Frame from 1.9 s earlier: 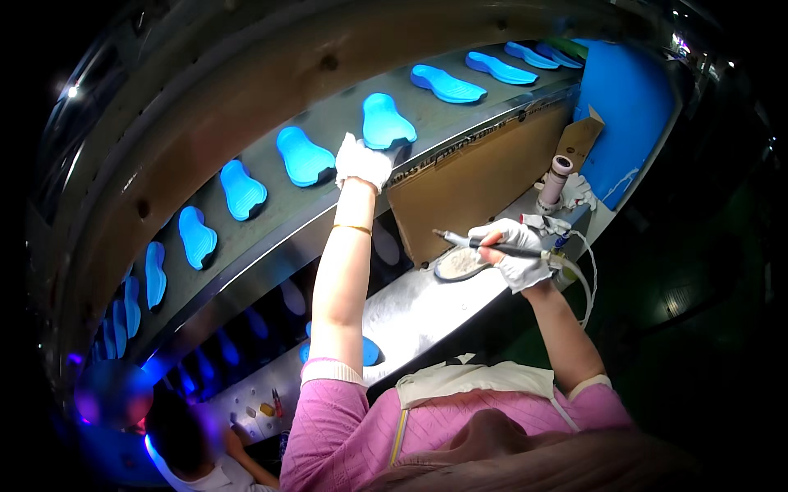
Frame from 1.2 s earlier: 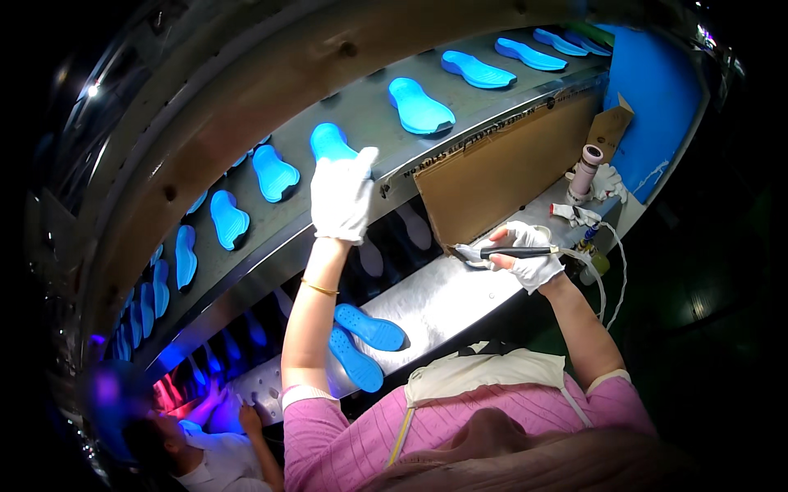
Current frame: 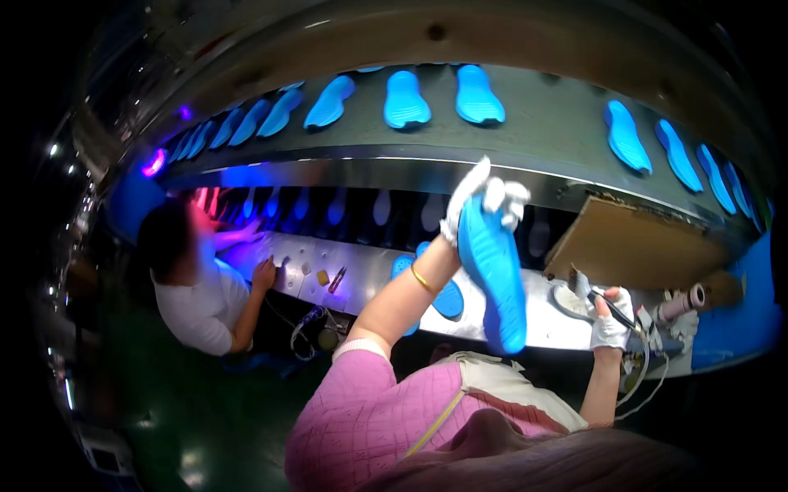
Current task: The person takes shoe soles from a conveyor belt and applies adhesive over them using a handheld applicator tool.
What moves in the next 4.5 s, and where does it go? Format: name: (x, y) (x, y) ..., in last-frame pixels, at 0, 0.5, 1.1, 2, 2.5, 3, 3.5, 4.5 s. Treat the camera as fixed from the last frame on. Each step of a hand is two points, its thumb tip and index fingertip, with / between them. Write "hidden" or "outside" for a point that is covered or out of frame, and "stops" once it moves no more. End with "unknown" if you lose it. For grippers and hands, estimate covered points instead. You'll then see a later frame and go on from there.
black adhesive brush with hose: (606, 304) (587, 284) (550, 314) (540, 328) (556, 322) (557, 325) (559, 328) (587, 315)
blue shoe sole: (494, 268) (538, 304) (517, 302) (516, 254) (519, 238) (550, 251) (539, 270) (542, 323)
left hand: (480, 159)/(485, 205) (513, 247)/(555, 262) (498, 243)/(532, 260) (474, 232)/(544, 238) (470, 227)/(545, 226) (526, 223)/(564, 248) (553, 237)/(552, 251) (529, 272)/(563, 292)
right hand: (597, 301)/(608, 294) (572, 276)/(582, 274) (531, 314)/(540, 306) (524, 335)/(529, 327) (542, 325)/(549, 323) (542, 330)/(545, 327) (539, 331)/(540, 329) (572, 307)/(583, 305)

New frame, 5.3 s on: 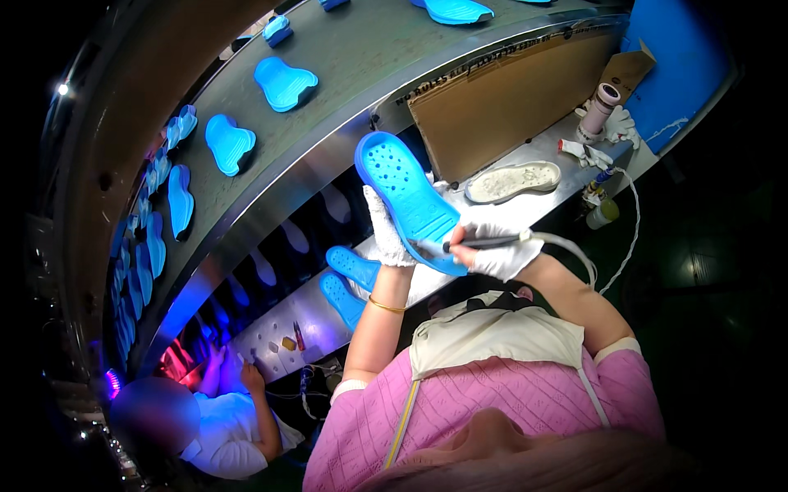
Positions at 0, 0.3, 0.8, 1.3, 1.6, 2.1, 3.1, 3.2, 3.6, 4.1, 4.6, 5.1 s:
black adhesive brush with hose: (474, 242) (486, 216) (460, 263) (469, 245) (475, 263) (464, 257) (462, 253) (457, 277) (441, 277) (471, 188) (474, 263) (458, 245)
blue shoe sole: (412, 203) (417, 192) (396, 177) (390, 179) (392, 180) (432, 194) (418, 204) (403, 202) (400, 213) (404, 245) (383, 240) (388, 242)
left hand: (361, 190)/(409, 166) (370, 208)/(426, 174) (354, 206)/(404, 164) (341, 196)/(401, 159) (343, 187)/(409, 159) (381, 169)/(423, 176) (372, 184)/(430, 179) (358, 193)/(416, 175) (358, 206)/(417, 187) (363, 228)/(426, 221) (346, 228)/(399, 212) (353, 219)/(408, 209)
right hand: (455, 247)/(455, 237) (467, 220)/(467, 215) (444, 264)/(447, 257) (454, 256)/(455, 247) (459, 275)/(462, 264) (451, 279)/(452, 268) (445, 264)/(444, 252) (435, 289)/(434, 279) (424, 289)/(425, 273) (450, 188)/(453, 185) (462, 263)/(455, 267) (442, 251)/(443, 243)

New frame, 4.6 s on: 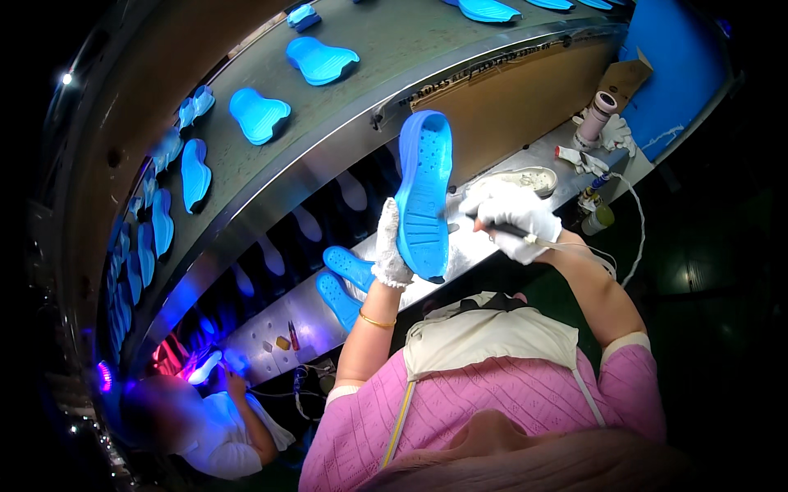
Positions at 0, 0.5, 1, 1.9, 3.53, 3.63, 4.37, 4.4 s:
black adhesive brush with hose: (502, 228) (487, 212) (486, 217) (551, 209) (455, 226) (448, 239) (469, 276) (472, 269)
blue shoe sole: (425, 197) (426, 203) (430, 206) (416, 15) stops
blue shoe sole: (321, 60) (321, 60) (321, 60) (321, 60) (426, 245) (423, 247) (419, 247) (415, 245)
left hand: (380, 200)/(429, 189) (386, 193)/(437, 187) (392, 193)/(447, 189) (400, 54)/(416, 55) (370, 218)/(414, 197) (365, 218)/(409, 197) (378, 241)/(422, 225) (373, 239)/(420, 222)
right hand: (491, 229)/(485, 231) (473, 217)/(473, 211) (469, 225)/(472, 220) (545, 213)/(553, 201) (437, 240)/(443, 226) (438, 248)/(442, 235) (458, 283)/(456, 272) (457, 280)/(456, 269)

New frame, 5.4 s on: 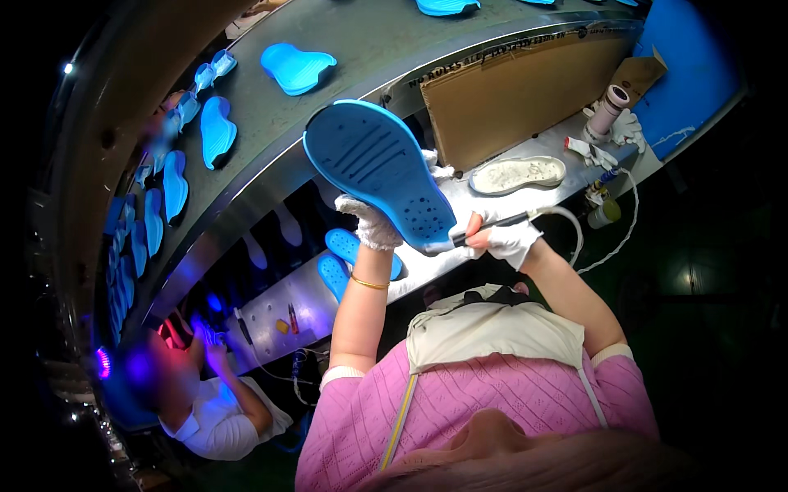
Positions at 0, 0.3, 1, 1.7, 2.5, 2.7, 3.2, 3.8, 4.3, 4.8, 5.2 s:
black adhesive brush with hose: (483, 229) (483, 232) (489, 218) (496, 203) (473, 229) (465, 224) (480, 241) (489, 235) (476, 252) (481, 261) (477, 247)
blue shoe sole: (382, 175) (416, 160) (434, 185) (382, 215) (436, 218) (430, 214) (416, 212) (412, 167) (401, 165) (403, 165) (451, 183)
left hand: (330, 208)/(404, 143) (373, 180)/(434, 147) (424, 142)/(441, 159) (351, 178)/(406, 171) (392, 195)/(437, 180) (383, 193)/(428, 174) (362, 191)/(416, 170) (364, 203)/(423, 157) (354, 193)/(410, 154) (353, 177)/(415, 152) (401, 161)/(439, 172)
right hand: (469, 241)/(471, 236) (471, 245)/(469, 242) (474, 232)/(472, 231) (484, 217)/(489, 204) (454, 230)/(455, 220) (459, 228)/(460, 220) (462, 248)/(458, 241) (472, 246)/(473, 239) (465, 258)/(464, 250) (468, 277)/(470, 266) (462, 269)/(458, 261)

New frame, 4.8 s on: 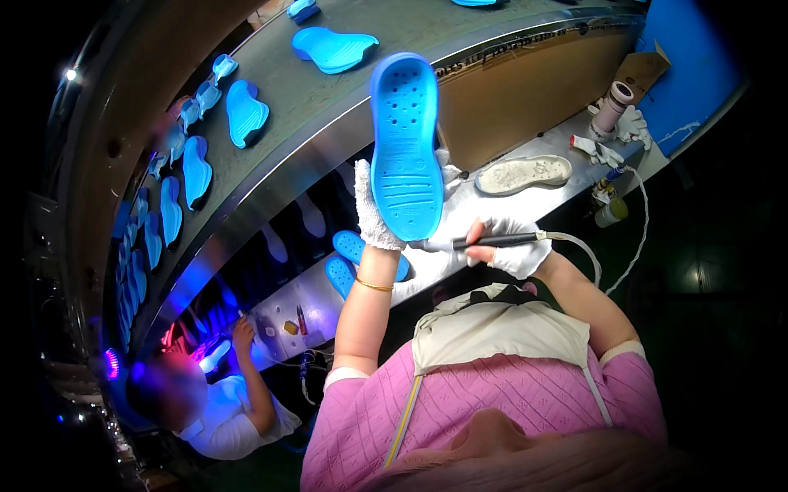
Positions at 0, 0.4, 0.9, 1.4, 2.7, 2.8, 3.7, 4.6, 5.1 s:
black adhesive brush with hose: (481, 241) (478, 229) (504, 219) (510, 176) (552, 173) (562, 182) (501, 342) (454, 203) (458, 230)
blue shoe sole: (406, 148) (453, 167) (465, 197) (451, 184) outside outside stops
blue shoe sole: (334, 49) (334, 49) (334, 49) (334, 49) (334, 49) (334, 49) (263, 229) (441, 239) (422, 245)
left hand: (359, 161)/(418, 140) (404, 147)/(440, 159) (434, 165)/(459, 180) (408, 166)/(460, 170) (447, 43)/(450, 27) (429, 51)/(440, 35) (132, 218)/(169, 235) (380, 205)/(431, 184) (362, 209)/(417, 191)
right hand: (469, 257)/(470, 246) (463, 251)/(459, 242) (491, 239)/(488, 234) (499, 185)/(500, 178) (534, 178)/(545, 174) (546, 183)/(555, 179) (494, 448)/(454, 345) (437, 205)/(447, 192) (441, 242)/(447, 226)

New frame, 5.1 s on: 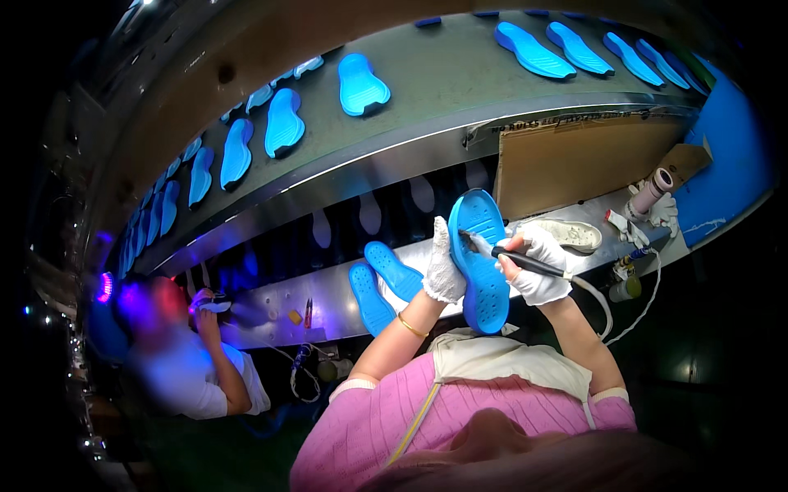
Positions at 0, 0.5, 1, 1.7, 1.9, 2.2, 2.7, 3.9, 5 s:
black adhesive brush with hose: (515, 256) (524, 285) (530, 277) (535, 273) (534, 280) (533, 278) (542, 256) (526, 278) (515, 306)
blue shoe sole: (480, 261) (490, 267) (453, 221) (457, 202) (495, 201) (510, 216) (498, 225) (489, 250) (474, 200)
left hand: (434, 216)/(481, 216) (455, 245)/(494, 248) (408, 221)/(484, 196) (407, 225)/(497, 184) (456, 214)/(511, 192) (503, 189)/(516, 197) (506, 193)/(508, 200) (454, 221)/(500, 216) (430, 223)/(488, 196)
right hand: (498, 262)/(507, 250) (513, 291)/(514, 286) (513, 285)/(518, 277) (522, 282)/(527, 275) (517, 295)/(519, 286) (517, 289)/(517, 283) (530, 270)/(532, 266) (517, 274)/(522, 267) (500, 305)/(504, 301)

